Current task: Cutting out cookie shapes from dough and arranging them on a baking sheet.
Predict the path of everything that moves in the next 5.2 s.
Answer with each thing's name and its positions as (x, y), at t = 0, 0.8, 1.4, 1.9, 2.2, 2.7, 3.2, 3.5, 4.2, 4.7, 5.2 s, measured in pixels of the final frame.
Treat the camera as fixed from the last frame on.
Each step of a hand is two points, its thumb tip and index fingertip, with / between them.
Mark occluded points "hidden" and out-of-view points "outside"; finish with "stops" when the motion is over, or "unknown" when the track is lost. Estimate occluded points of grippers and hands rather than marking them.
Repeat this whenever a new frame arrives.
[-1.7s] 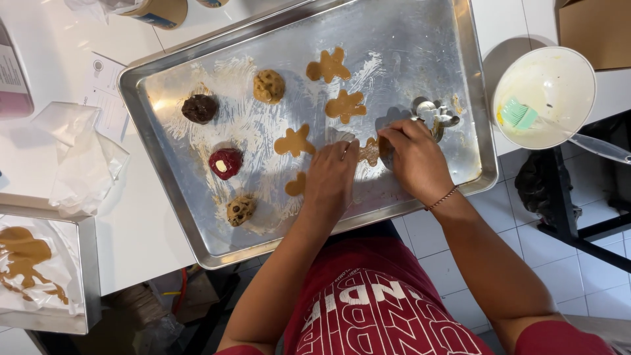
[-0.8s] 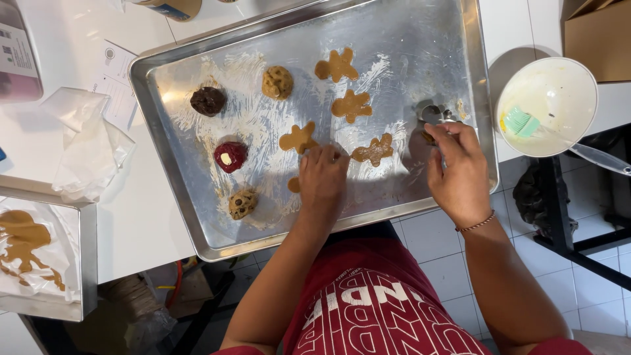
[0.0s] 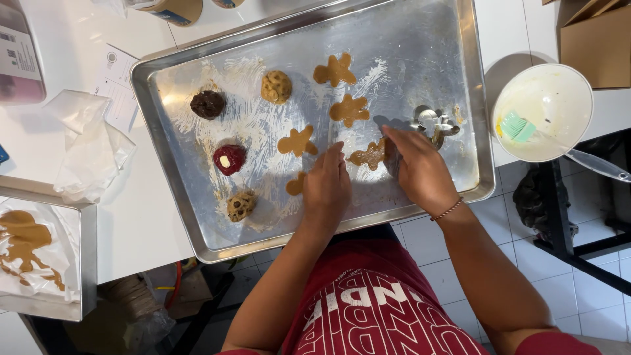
metal gingerbread-man cookie cutter: (436, 124) (436, 124) (436, 124) (436, 124) (432, 126) (423, 204) (375, 217) (317, 229) (299, 229) (291, 231) (285, 232)
left hand: (343, 165)/(343, 145) (364, 159)/(376, 138) (362, 156)/(374, 139) (378, 170)/(375, 143) (372, 161)/(371, 142) (412, 222)/(404, 204) (379, 241)/(368, 229) (326, 249)/(316, 243) (305, 245)/(298, 238) (296, 248)/(291, 241) (291, 248)/(285, 242)
right hand: (409, 154)/(385, 130) (388, 146)/(372, 129) (394, 144)/(378, 122) (442, 161)/(451, 130) (431, 155)/(447, 110) (412, 228)/(457, 188) (376, 254)/(402, 196) (377, 190)/(398, 158) (377, 186)/(395, 163) (386, 159)/(374, 146) (366, 172)/(350, 166)

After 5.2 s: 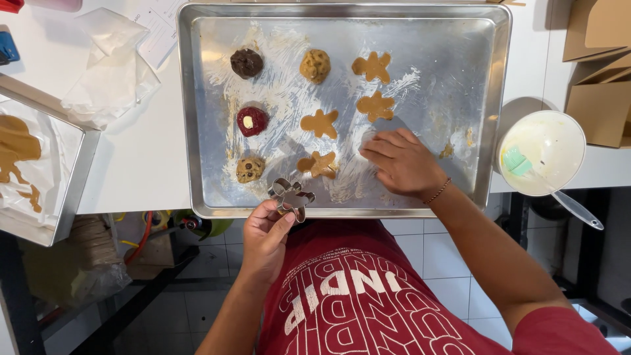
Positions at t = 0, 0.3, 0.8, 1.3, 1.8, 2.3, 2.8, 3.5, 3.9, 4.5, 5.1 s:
metal gingerbread-man cookie cutter: (291, 197) (286, 201) (251, 216) (272, 231) (183, 234) (18, 223) (3, 130) (12, 140) (4, 132) (18, 143) (28, 126)
square metal baking pan: (34, 164) (34, 164) (34, 164) (34, 164) (34, 164) (34, 164) (18, 148) (56, 154) (43, 155) (13, 153) (36, 167)
left hand: (293, 214)/(287, 207) (287, 218)/(281, 212) (255, 233)/(248, 226) (277, 250)/(270, 242) (190, 262)/(183, 244) (21, 246)/(21, 231) (61, 196)/(68, 194) (21, 103)/(30, 103) (6, 94)/(19, 96) outside outside
right hand: (377, 162)/(364, 154) (376, 161)/(363, 156) (434, 165)/(437, 142) (328, 286)/(335, 245) (184, 271)/(181, 219) (15, 260)/(23, 207) outside/(24, 127) (3, 168)/(32, 139) outside/(21, 127) (3, 169)/(28, 144) (14, 156)/(30, 122)

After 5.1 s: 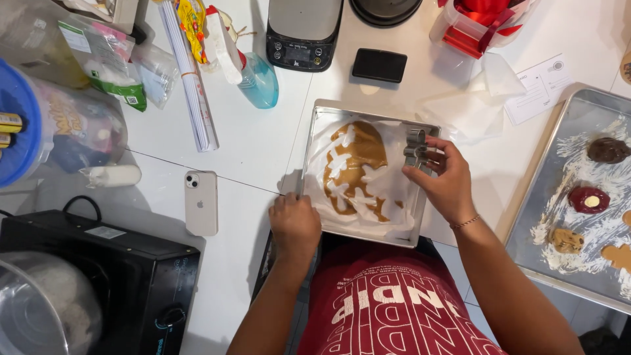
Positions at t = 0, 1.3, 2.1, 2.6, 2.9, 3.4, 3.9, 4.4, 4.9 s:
metal gingerbread-man cookie cutter: (416, 148) (464, 162) stops
parchment liner with dough smears: (367, 179) (370, 169) (360, 181) (357, 191) (359, 194) (352, 191) (357, 197) (365, 179) (372, 174)
leftover sheet of brown cookie dough: (356, 163) (363, 157) (353, 174) (354, 180) (354, 183) (352, 186) (351, 190) (360, 179) (368, 172)
left hand: (304, 199)/(306, 200) (335, 127)/(338, 116) (340, 145)/(347, 130) (341, 198)/(345, 191) (326, 169)/(329, 170) (325, 192)/(323, 200) (318, 179)/(326, 175) (328, 132)/(329, 125) (323, 176)/(321, 170)
right hand: (401, 171)/(423, 147) (404, 166)/(428, 143) (391, 145)/(393, 144) (370, 205)/(368, 193) (383, 171)/(376, 165) (361, 213)/(356, 209) (378, 173)/(372, 170) (400, 131)/(397, 130) (422, 130)/(418, 131)

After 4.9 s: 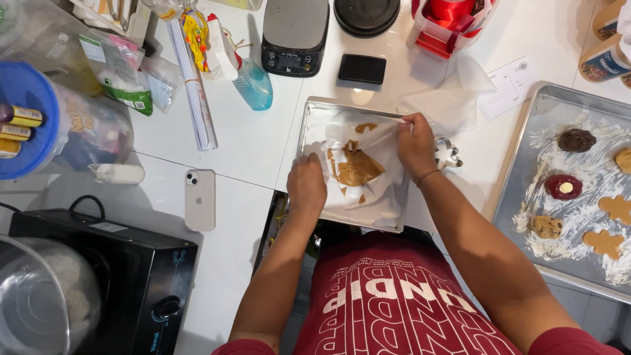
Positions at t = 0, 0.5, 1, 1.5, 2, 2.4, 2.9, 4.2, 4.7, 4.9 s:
parchment liner with dough smears: (362, 168) (360, 167) (357, 172) (361, 169) (361, 162) (357, 164) (361, 180) (338, 181) (337, 179) (343, 182)
leftover sheet of brown cookie dough: (358, 167) (359, 163) (351, 166) (356, 168) (353, 162) (344, 153) (349, 176) hidden hidden (335, 180)
left hand: (316, 171)/(314, 165) (317, 148)/(326, 154) (313, 145)/(320, 153) (319, 136)/(322, 141) (322, 130)/(324, 138) (314, 123)/(318, 132) (323, 134)/(324, 145) (336, 128)/(339, 132) stops
right hand: (405, 124)/(402, 125) (387, 137)/(383, 114) (370, 166)/(350, 153) (395, 150)/(391, 135) (378, 118)/(377, 119) (408, 124)/(404, 131) (416, 166)/(400, 164) (350, 209)/(356, 173) (335, 193)/(342, 182) (363, 170)/(358, 166)

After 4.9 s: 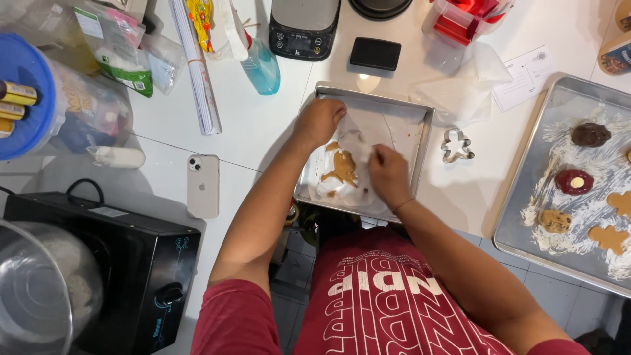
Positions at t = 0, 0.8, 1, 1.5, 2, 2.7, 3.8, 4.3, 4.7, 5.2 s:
parchment liner with dough smears: (350, 170) (367, 170) (360, 178) (374, 172) (376, 154) stops
leftover sheet of brown cookie dough: (342, 168) (359, 168) (359, 168) (359, 169) (356, 148) stops
crumpled translucent parchment sheet: (463, 87) (463, 87) (463, 87) (463, 87) (463, 87) (455, 133) (366, 328) (368, 199) (381, 155) (433, 53)
left hand: (344, 111)/(345, 116) (350, 136)/(356, 135) (355, 187)/(359, 170) (341, 138)/(339, 143) (346, 97)/(347, 99) (433, 197)/(405, 150) (354, 335)/(342, 329) (341, 210)/(329, 195) (320, 153)/(322, 140) (330, 24)/(344, 23)
right hand: (370, 158)/(365, 154) (406, 165)/(408, 163) (389, 199)/(386, 189) (421, 150)/(420, 148) (421, 128)/(427, 116) (465, 143)/(469, 134) (341, 237)/(329, 223) (385, 190)/(387, 187) (437, 111)/(433, 115) (572, 34)/(565, 24)

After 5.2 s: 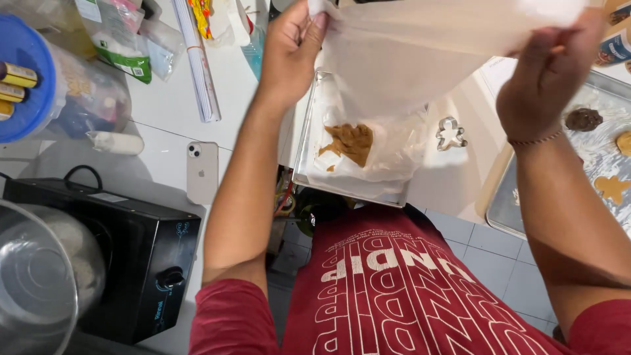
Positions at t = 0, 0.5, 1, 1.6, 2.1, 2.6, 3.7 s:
crumpled translucent parchment sheet: (419, 51) (367, 131) (366, 137) (367, 132) stops
left hand: (321, 22)/(334, 20) (304, 156)/(317, 156) (319, 183)/(320, 162) (352, 174)/(345, 134) (349, 176)/(336, 136) (340, 181)/(326, 142) (315, 175)/(317, 174)
right hand: (547, 34)/(541, 25) (413, 171)/(414, 171) (404, 188)/(390, 174) (342, 182)/(354, 130) (340, 179)/(348, 132) (337, 183)/(346, 130) (328, 173)/(334, 125)

